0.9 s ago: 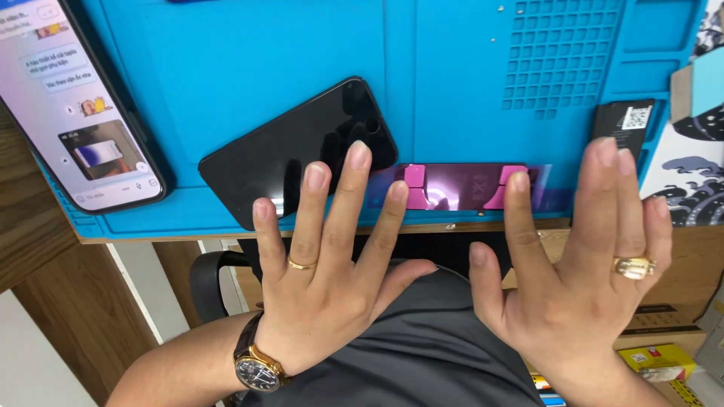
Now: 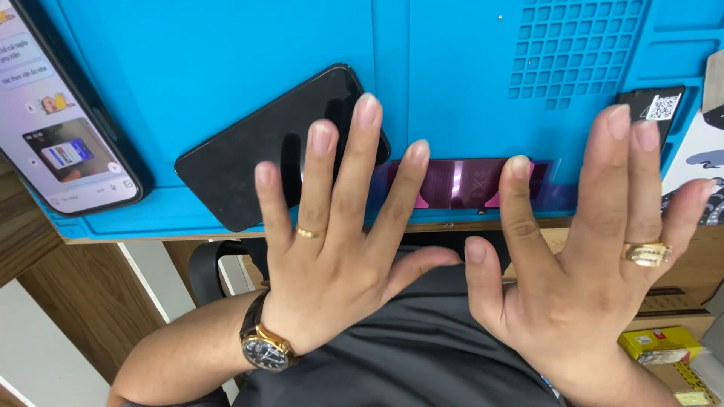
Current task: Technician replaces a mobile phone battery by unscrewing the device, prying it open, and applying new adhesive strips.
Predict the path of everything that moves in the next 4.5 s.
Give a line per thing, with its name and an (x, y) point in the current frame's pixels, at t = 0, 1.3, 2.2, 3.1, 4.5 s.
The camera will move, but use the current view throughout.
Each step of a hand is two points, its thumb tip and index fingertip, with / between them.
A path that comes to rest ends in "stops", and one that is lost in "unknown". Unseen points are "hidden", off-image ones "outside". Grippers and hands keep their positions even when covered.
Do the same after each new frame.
black phone battery with pink adhesive film: (466, 184) (466, 184) (519, 252) (502, 367) (477, 363)
left hand: (471, 271)/(420, 154) (478, 297)/(429, 180) (511, 288)/(519, 311) outside outside
right hand: (475, 250)/(510, 155) (480, 283)/(537, 188) outside outside (687, 402)/(659, 381)

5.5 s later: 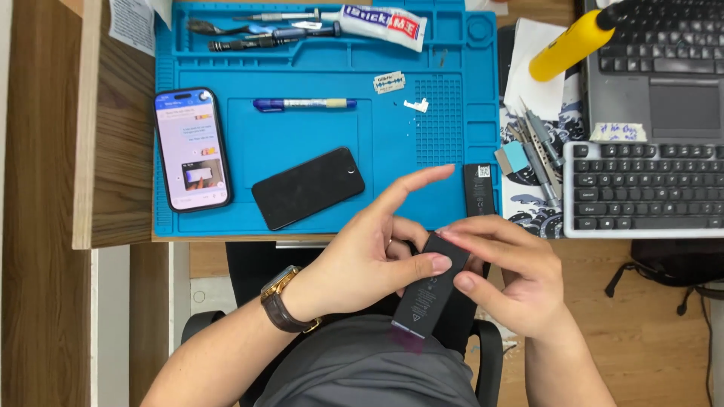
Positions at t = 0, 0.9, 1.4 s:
black phone battery with pink adhesive film: (430, 285) (478, 288) (436, 226)
left hand: (447, 261)/(451, 169) (510, 253)/(509, 148) (457, 213)/(448, 128)
right hand: (458, 276)/(450, 241) (537, 250)/(524, 213) (442, 240)/(440, 244)

